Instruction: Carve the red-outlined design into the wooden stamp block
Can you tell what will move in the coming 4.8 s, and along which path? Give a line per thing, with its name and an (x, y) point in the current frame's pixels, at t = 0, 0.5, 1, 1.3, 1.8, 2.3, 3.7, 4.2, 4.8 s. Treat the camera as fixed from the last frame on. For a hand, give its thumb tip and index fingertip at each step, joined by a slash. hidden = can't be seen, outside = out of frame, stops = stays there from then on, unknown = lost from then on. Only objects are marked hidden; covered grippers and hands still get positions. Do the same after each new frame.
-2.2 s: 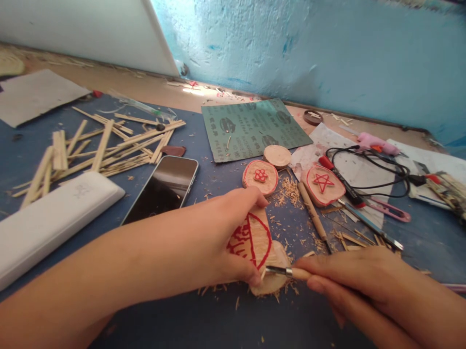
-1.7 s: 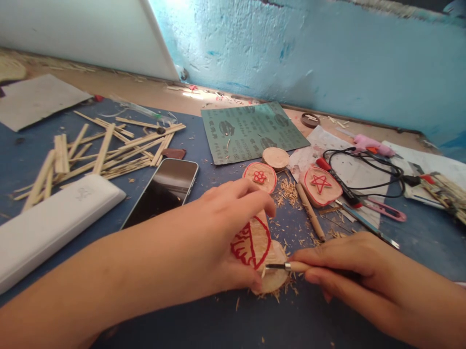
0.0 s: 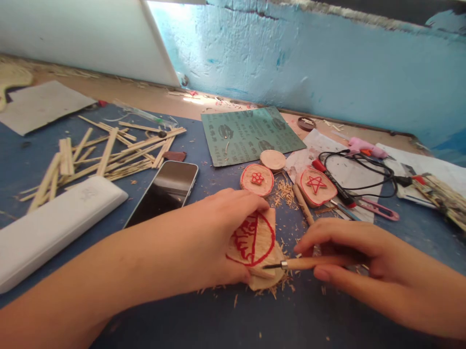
wooden stamp block with red design: (252, 238) (261, 239) (258, 251) (257, 248) (258, 253) (261, 245) (258, 250) stops
wooden-handled carving knife: (310, 263) (341, 229) (266, 213) (266, 208) (259, 212) (280, 212) (258, 214) (277, 211) (265, 220)
left hand: (256, 273)/(267, 225) (258, 276)/(265, 223) (271, 293)/(285, 261) (271, 294)/(286, 269) (271, 296)/(280, 275) (263, 288)/(285, 248) (265, 293)/(279, 269) (258, 294)/(279, 254) (263, 293)/(280, 263)
right hand: (315, 274)/(299, 262) (329, 197)/(330, 156) (256, 216)/(242, 176) (252, 221)/(244, 184) (245, 219)/(234, 194) (264, 205)/(262, 186) (250, 216)/(237, 199) (262, 215)/(254, 190) (253, 226)/(235, 208)

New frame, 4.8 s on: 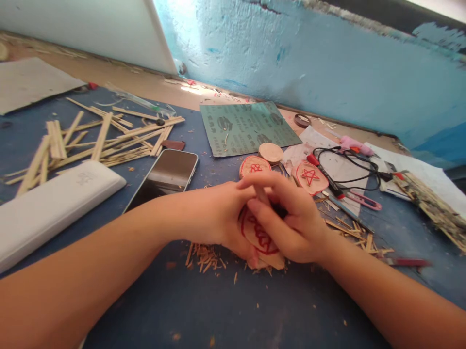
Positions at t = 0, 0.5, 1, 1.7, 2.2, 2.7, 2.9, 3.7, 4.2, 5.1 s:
wooden-handled carving knife: (265, 202) (276, 199) (270, 195) (281, 197) (272, 196) (257, 198) (272, 203) (264, 199) (273, 200) (272, 207)
left hand: (261, 268)/(276, 243) (251, 260)/(267, 218) (252, 265)/(268, 227) (249, 268)/(266, 215) (249, 269)/(267, 228) (248, 273)/(262, 243) (250, 269)/(268, 226) (246, 273)/(265, 237) (247, 270)/(265, 232) (246, 264)/(271, 223)
right hand: (254, 208)/(238, 190) (261, 190)/(257, 170) (260, 195)/(249, 173) (269, 194)/(266, 174) (259, 194)/(252, 175) (248, 203)/(237, 191) (260, 195)/(252, 179) (252, 197)/(246, 187) (261, 198)/(256, 182) (259, 193)/(258, 175)

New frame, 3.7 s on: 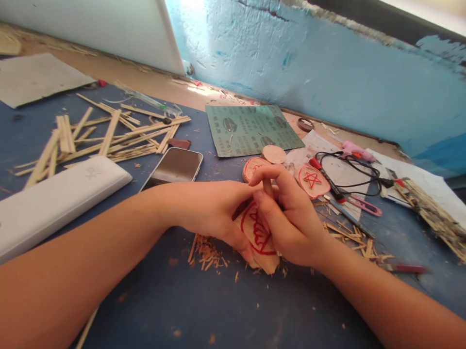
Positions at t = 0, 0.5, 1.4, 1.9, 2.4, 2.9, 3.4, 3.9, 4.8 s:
wooden-handled carving knife: (270, 200) (279, 200) (278, 207) (282, 199) (260, 198) (259, 202) (269, 199) (278, 199) (280, 199)
left hand: (250, 271)/(269, 237) (251, 269)/(269, 233) (250, 263)/(274, 224) (251, 250)/(267, 218) (250, 253)/(259, 238) (252, 248)/(260, 237) (250, 247)/(260, 225) (248, 252)/(263, 226) (251, 248)/(265, 217)
right hand: (258, 197)/(253, 187) (267, 198)/(264, 182) (265, 194)/(265, 176) (272, 192)/(270, 163) (249, 197)/(238, 180) (247, 207)/(235, 175) (259, 206)/(244, 174) (268, 195)/(259, 164) (266, 195)/(261, 169)

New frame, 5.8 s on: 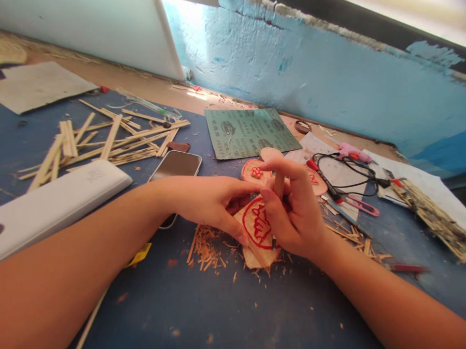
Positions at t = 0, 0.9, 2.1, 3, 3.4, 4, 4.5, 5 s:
wooden stamp block with red design: (259, 225) (260, 226) (260, 234) (250, 236) stops
wooden-handled carving knife: (278, 197) (271, 198) (308, 194) (302, 252) (301, 253) (301, 253) (300, 255) (300, 257)
left hand: (248, 248)/(265, 217) (245, 250)/(258, 220) (252, 271)/(267, 196) (250, 269)/(268, 208) (255, 274)/(269, 208) (255, 272)/(269, 205) (260, 271)/(270, 215) (260, 270)/(270, 215)
right hand: (266, 194)/(260, 169) (262, 197)/(252, 160) (287, 182)/(302, 157) (308, 257)/(278, 245) (308, 256)/(278, 246) (310, 256)/(278, 246) (306, 262)/(276, 252) (309, 262)/(278, 255)

